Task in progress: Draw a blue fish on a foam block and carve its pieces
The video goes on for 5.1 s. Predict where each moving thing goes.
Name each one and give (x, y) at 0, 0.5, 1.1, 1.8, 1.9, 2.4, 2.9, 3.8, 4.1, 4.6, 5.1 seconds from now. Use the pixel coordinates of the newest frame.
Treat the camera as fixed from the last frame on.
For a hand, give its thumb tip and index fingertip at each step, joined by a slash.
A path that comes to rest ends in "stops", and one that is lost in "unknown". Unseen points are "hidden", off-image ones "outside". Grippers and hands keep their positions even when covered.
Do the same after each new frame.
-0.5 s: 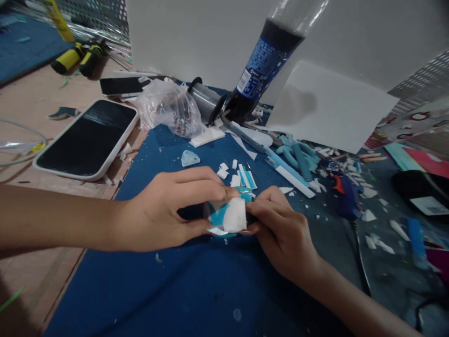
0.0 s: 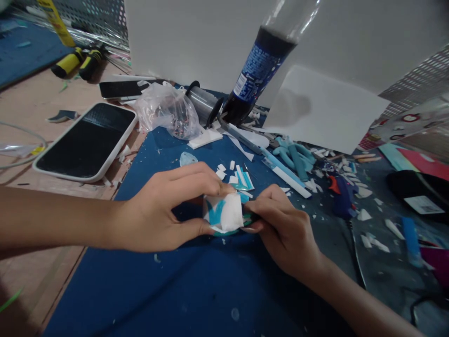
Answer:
green-handled craft knife: (248, 218) (246, 218) (245, 216) (247, 214) (247, 214) (247, 214) (250, 216) (250, 212) (251, 213) (254, 213) (255, 212)
left hand: (220, 217)/(227, 208) (220, 214)/(221, 211) (226, 220)/(220, 213) (224, 217)/(222, 207) (223, 218)/(221, 209) (222, 223)/(221, 212) (224, 230)/(226, 221) (224, 226)/(221, 216) (225, 228)/(223, 217) (226, 231)/(224, 220) (224, 228)/(208, 218)
right hand: (242, 210)/(243, 223) (241, 210)/(242, 223) (241, 208)/(243, 225) (244, 205)/(245, 219) (244, 205)/(245, 218) (241, 206)/(240, 217) (241, 208)/(242, 216) (243, 207)/(243, 213) (244, 207)/(243, 213) (250, 210)/(246, 215) (253, 209)/(250, 211)

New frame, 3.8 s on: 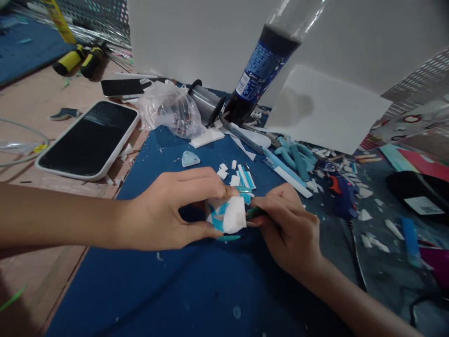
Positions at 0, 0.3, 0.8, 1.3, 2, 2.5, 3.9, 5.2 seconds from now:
white foam block with blue fish drawing: (227, 215) (227, 217) (229, 219) (227, 216) (228, 223) (230, 226) stops
green-handled craft knife: (253, 212) (254, 213) (257, 213) (258, 211) (256, 212) (258, 212) (263, 211) (263, 211)
left hand: (228, 226)/(225, 215) (229, 227)/(227, 216) (230, 231)/(229, 220) (228, 227)/(212, 217) (232, 236)/(227, 219) (230, 237)/(228, 222) (228, 231)/(235, 220) (231, 231)/(230, 221)
right hand: (246, 207)/(246, 213) (248, 207)/(246, 212) (253, 210)/(249, 215) (256, 209)/(253, 211) (251, 203)/(248, 213) (254, 204)/(249, 215) (257, 202)/(253, 211) (255, 209)/(251, 212)

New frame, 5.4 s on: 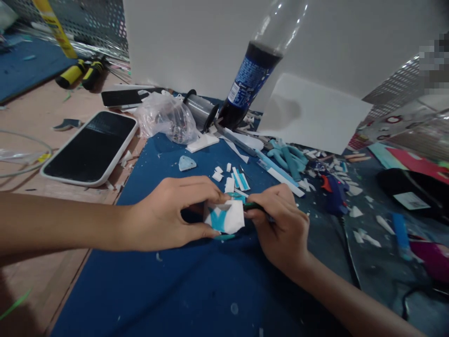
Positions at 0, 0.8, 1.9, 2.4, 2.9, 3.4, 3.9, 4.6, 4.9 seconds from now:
white foam block with blue fish drawing: (224, 217) (219, 205) (218, 196) (222, 198) (225, 203) (224, 203) (224, 207) (221, 204) (220, 201)
green-handled craft knife: (252, 206) (273, 176) (246, 206) (239, 211) (234, 218) (232, 221) (231, 227) (261, 209) (270, 195)
left hand: (224, 223)/(226, 209) (219, 210)/(227, 195) (215, 205)/(239, 180) (221, 216)/(238, 190) (225, 218)/(241, 197) (220, 220)/(237, 196) (222, 225)/(237, 203) (221, 220)/(238, 192) (226, 213)/(227, 182)
right hand: (244, 206)/(240, 210) (263, 172)/(258, 196) (252, 205)/(245, 239) (244, 212)/(245, 249) (242, 217)/(245, 260) (242, 221)/(245, 265) (242, 228)/(247, 268) (268, 209)/(250, 246) (241, 213)/(237, 210)

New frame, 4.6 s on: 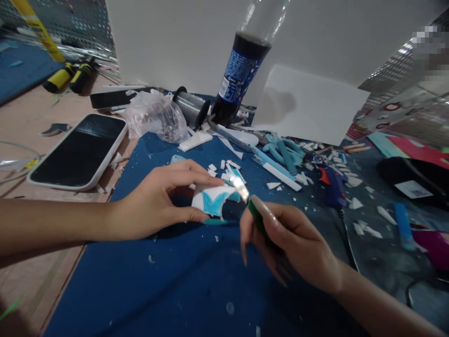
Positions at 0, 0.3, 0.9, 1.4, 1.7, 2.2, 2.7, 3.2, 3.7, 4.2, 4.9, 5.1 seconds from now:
white foam block with blue fish drawing: (212, 201) (211, 199) (210, 197) (212, 203) (213, 205) (208, 205) (214, 212) (208, 199) (208, 199) (208, 211) (207, 217) (208, 218)
green-handled craft knife: (251, 205) (261, 190) (256, 207) (264, 195) (266, 193) (252, 200) (262, 203) (245, 192) (246, 193) (243, 201) (241, 208) (241, 210)
left hand: (213, 218)/(228, 189) (217, 211)/(219, 179) (217, 212)/(212, 184) (213, 210)/(218, 184) (208, 204)/(220, 202) (206, 192)/(217, 189) (212, 215)/(225, 200) (217, 217)/(222, 185) (217, 218)/(223, 185) (216, 232)/(225, 195) (216, 241)/(222, 205) (214, 243)/(222, 209)
right hand: (255, 205)/(242, 244) (231, 210)/(230, 207) (226, 219)/(235, 238) (228, 193)/(227, 204) (230, 198)/(232, 202) (219, 219)/(224, 217) (245, 193)/(238, 215) (242, 194)/(238, 217) (241, 194)/(241, 216) (242, 200)/(247, 225) (238, 203)/(243, 226) (237, 204)/(242, 228)

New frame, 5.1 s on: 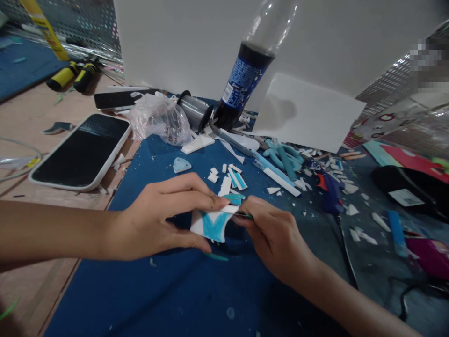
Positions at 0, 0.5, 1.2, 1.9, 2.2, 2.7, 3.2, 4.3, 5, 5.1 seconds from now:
white foam block with blue fish drawing: (211, 223) (215, 218) (216, 229) (216, 197) (216, 199) (215, 199) (213, 197) (216, 217) (213, 209) (212, 216)
green-handled craft knife: (243, 214) (243, 209) (244, 223) (239, 212) (237, 214) (240, 216) (240, 214) (235, 228) (236, 220) (233, 224)
left hand: (217, 247)/(226, 214) (222, 244)/(232, 199) (220, 243)/(236, 212) (223, 224)/(218, 195) (222, 223)/(231, 195) (217, 219)/(229, 195) (217, 218)/(228, 201) (217, 230)/(230, 202) (225, 227)/(231, 207) (225, 232)/(231, 210)
right hand: (239, 208)/(243, 233) (238, 207)/(244, 232) (238, 217)/(235, 237) (239, 208)/(230, 223) (235, 211)/(230, 224) (236, 218)/(237, 230) (236, 212)/(240, 230) (232, 226)/(235, 241) (233, 223)/(239, 241) (231, 226)/(235, 243)

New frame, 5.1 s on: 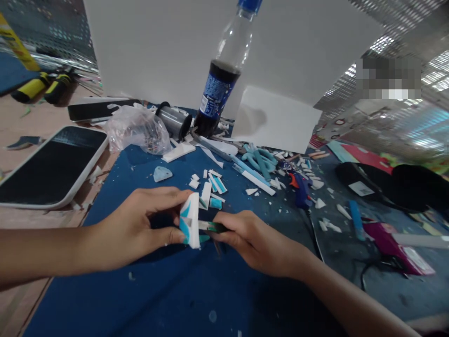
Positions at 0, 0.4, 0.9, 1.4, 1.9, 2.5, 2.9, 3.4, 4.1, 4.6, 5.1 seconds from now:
white foam block with blue fish drawing: (189, 220) (194, 227) (192, 226) (194, 223) (190, 222) (194, 238) (189, 230) (191, 236) (188, 238) (189, 233) (195, 227)
green-handled craft knife: (212, 227) (210, 227) (209, 225) (215, 220) (217, 219) (211, 225) (214, 217) (214, 221) (217, 218) (218, 214) (236, 185)
left hand: (200, 235)/(207, 213) (198, 240)/(212, 213) (203, 240)/(215, 218) (196, 237)/(209, 213) (190, 239)/(201, 217) (194, 247)/(223, 199) (188, 241)/(224, 194) (192, 237)/(222, 200) (186, 238)/(213, 210) (185, 236)/(212, 204) (197, 233)/(205, 201)
right hand: (209, 229)/(214, 244) (205, 232)/(215, 246) (205, 229)/(213, 244) (213, 225)/(214, 238) (217, 224)/(219, 237) (214, 226)/(218, 237) (219, 221)/(218, 232) (213, 218)/(217, 234) (215, 215)/(220, 232) (216, 215)/(219, 230) (227, 193)/(226, 204)

